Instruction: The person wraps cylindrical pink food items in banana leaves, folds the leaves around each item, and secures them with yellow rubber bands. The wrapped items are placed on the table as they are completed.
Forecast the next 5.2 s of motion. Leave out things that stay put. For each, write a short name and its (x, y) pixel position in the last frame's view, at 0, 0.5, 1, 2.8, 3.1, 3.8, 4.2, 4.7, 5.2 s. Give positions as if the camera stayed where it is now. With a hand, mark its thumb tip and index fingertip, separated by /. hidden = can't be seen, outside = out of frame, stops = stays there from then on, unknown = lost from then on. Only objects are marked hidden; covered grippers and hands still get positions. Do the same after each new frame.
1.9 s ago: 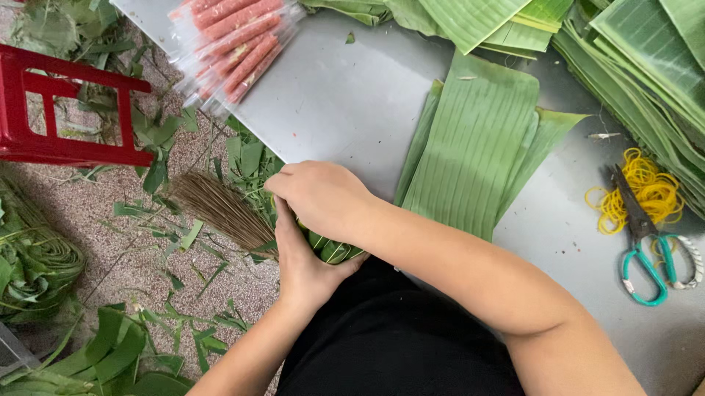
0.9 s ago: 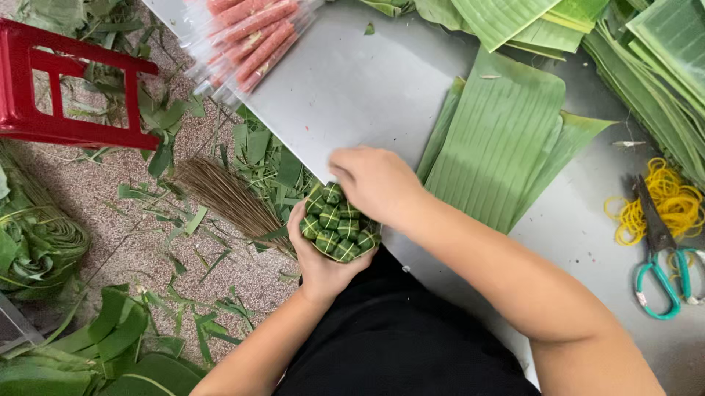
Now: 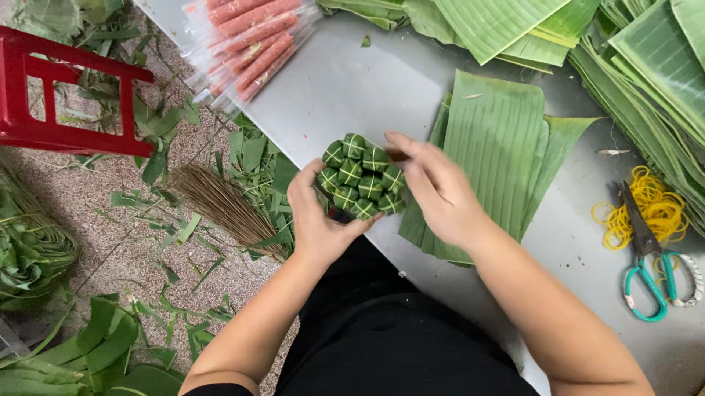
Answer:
bundle of leaf-wrapped rolls: (361, 177) (704, 200) hidden hidden hidden hidden hidden hidden hidden
pale green banana leaf: (498, 20) (498, 20) outside (192, 54) (385, 125) (459, 175) (394, 141) (371, 133) (253, 88)
torn banana leaf scrap: hidden hidden hidden hidden hidden hidden (563, 174) (553, 235) (471, 204)
left hand: (375, 215)/(321, 162) (434, 165)/(433, 130) (480, 21)/(471, 40) (168, 79)/(177, 58) (360, 145)/(352, 121) (414, 188)/(431, 169) (378, 137)/(405, 141) (363, 120)/(388, 118) (252, 112)/(283, 52)
right hand: (397, 182)/(392, 139) outside/(680, 161) unknown

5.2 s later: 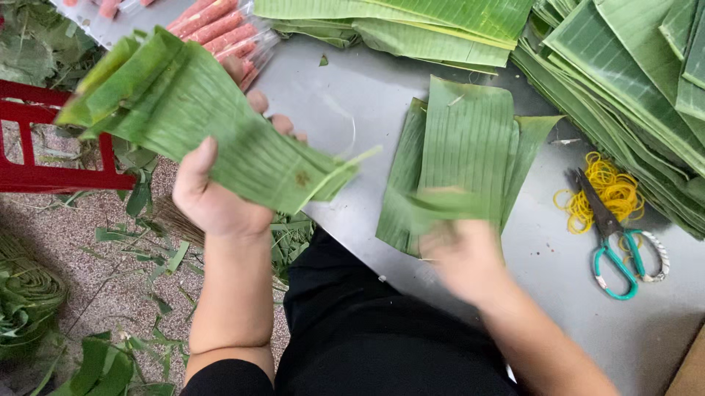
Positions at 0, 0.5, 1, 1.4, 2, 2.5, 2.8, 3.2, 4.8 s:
pale green banana leaf: (209, 123) (391, 247) (406, 274) (489, 191) (448, 174) (419, 185) (493, 164) (482, 204) (413, 196)
rectangular banana leaf wrapper: (465, 148) (465, 148) (465, 148) (465, 148) (465, 148) (420, 142) (436, 187) (408, 201) (418, 148)
small stack of banana leaf sheets: (524, 148) (524, 148) (524, 148) (524, 148) (524, 148) (373, 203) (384, 213) (455, 150) (475, 167)
bunch of plastic-wrapped pink sausages: (226, 38) (226, 38) (226, 38) (226, 38) (226, 38) (226, 38) (226, 38) (226, 38) (206, 62)
left hand: (215, 143)/(242, 85) (368, 196)/(405, 202) (429, 287)/(434, 281) (402, 260)/(404, 219) (332, 219)/(341, 192) (368, 214)/(365, 199) (347, 231)/(340, 200) (371, 232)/(368, 199) outside
right hand: (423, 229)/(429, 197) (401, 302)/(376, 262) (418, 263)/(443, 267) (515, 203)/(519, 193) (434, 227)/(419, 215) (405, 233)/(385, 216) (500, 216)/(494, 194) (508, 219)/(517, 199) (408, 249)/(384, 233)

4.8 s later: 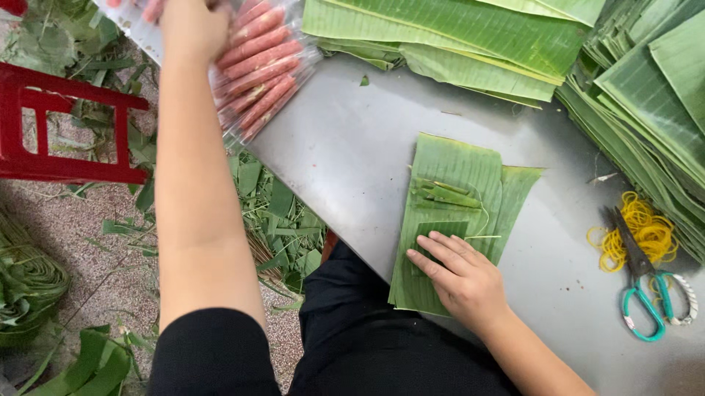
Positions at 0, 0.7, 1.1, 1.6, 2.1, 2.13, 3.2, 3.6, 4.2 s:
rectangular banana leaf wrapper: (452, 176) (452, 176) (452, 176) (452, 176) (452, 176) (452, 176) (452, 176) (442, 244) (450, 203)
bunch of plastic-wrapped pink sausages: (253, 68) (342, 140) stops
plastic-wrapped pink sausage: hidden (299, 70) (417, 243) (437, 239) (433, 246) (433, 246) (428, 225) (427, 217) hidden
left hand: outside (306, 83)/(295, 74) (400, 235)/(410, 221) (382, 220)/(401, 201) (406, 243)/(394, 245) (408, 243)/(399, 244) (435, 238)/(441, 222) (410, 303)/(413, 295) (431, 240)/(431, 233)
right hand: (433, 267)/(411, 249) (425, 269)/(409, 244) (445, 262)/(440, 249) (464, 260)/(446, 257) (461, 250)/(474, 260) (460, 250)/(472, 257) (452, 238)/(458, 221) (454, 239)/(451, 220) (455, 254)/(467, 231)

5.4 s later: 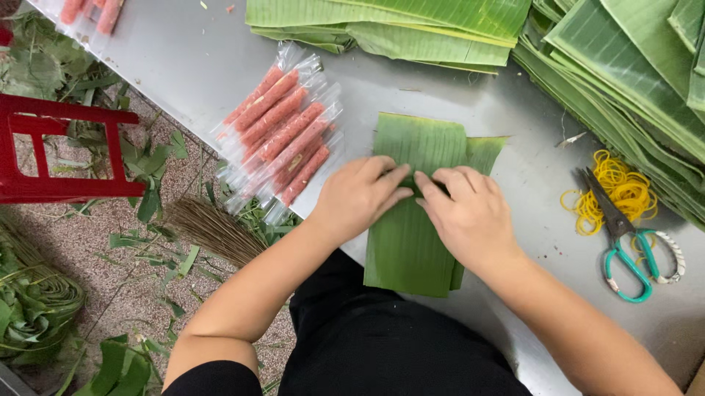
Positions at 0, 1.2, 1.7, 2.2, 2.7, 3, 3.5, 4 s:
rectangular banana leaf wrapper: (416, 163) (403, 217) (423, 257) (419, 272) (426, 283) (430, 289) (439, 295) (444, 287)
left hand: (403, 196)/(402, 171) (407, 231)/(410, 214) (407, 304)/(421, 204) (425, 297)/(432, 230) (402, 283)/(440, 298) (418, 293)/(425, 248) (425, 310)/(451, 267) (447, 320)/(438, 252)
right hand: (422, 203)/(418, 177) (419, 259)/(420, 209) (425, 289)/(430, 238) (419, 300)/(412, 258) (414, 292)/(419, 279) (416, 305)/(417, 272) (461, 272)/(451, 263) (489, 229)/(468, 213)

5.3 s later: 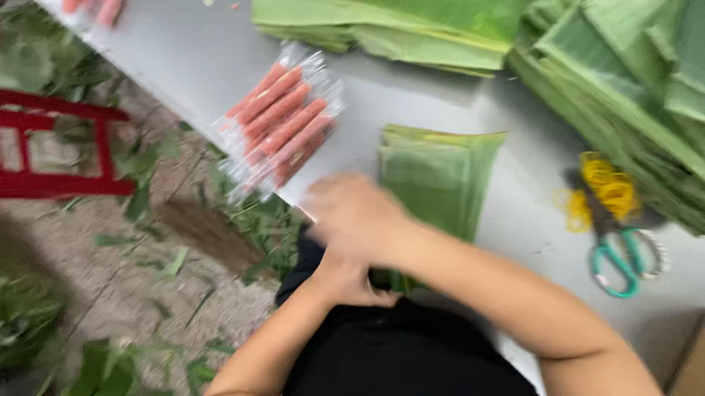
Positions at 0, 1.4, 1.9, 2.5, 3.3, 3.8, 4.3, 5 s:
rectangular banana leaf wrapper: (399, 282) (412, 255) (406, 257) (314, 171) (394, 232) (321, 163) (295, 134) hidden
yellow rubber band: hidden hidden (425, 207) (355, 223) (409, 234) (342, 176) (293, 133) hidden
large dark green banana leaf: hidden hidden hidden hidden hidden (491, 2) (467, 59) (435, 133)
left hand: (398, 297)/(402, 231) (420, 308)/(426, 210) (412, 302)/(414, 211) (354, 209)/(361, 147) (411, 287)/(417, 189) (334, 218)/(347, 170) (323, 179)/(323, 148) (319, 144)/(326, 129)
right hand: (312, 234)/(301, 216) (636, 209)/(639, 202) (440, 234)/(434, 232) (407, 287)/(411, 280) (434, 226)/(415, 208) (459, 7)/outside unknown

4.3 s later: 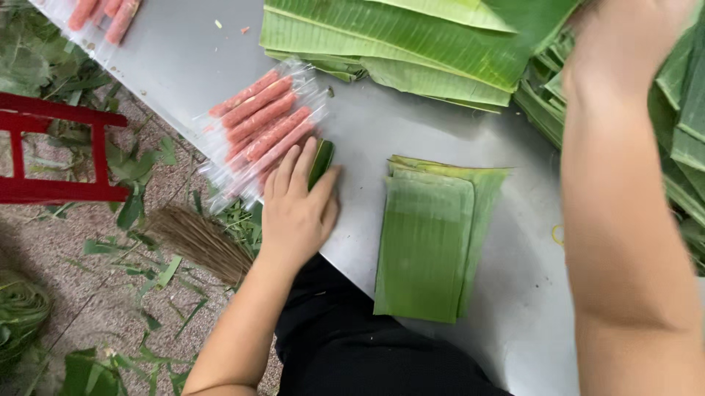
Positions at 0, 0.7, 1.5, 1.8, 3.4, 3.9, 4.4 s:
rectangular banana leaf wrapper: (321, 163) hidden hidden (327, 183) stops
yellow rubber band: (318, 162) hidden hidden (330, 183) stops
large dark green banana leaf: (484, 95) (449, 163) (307, 151) (405, 158) (332, 173) (376, 215) (136, 206)
left hand: (335, 200)/(338, 170) (334, 166)/(340, 151) (339, 164)/(331, 135) (386, 194)/(393, 179) (334, 176)/(333, 152) (390, 238)/(396, 214) (107, 219)/(107, 167)

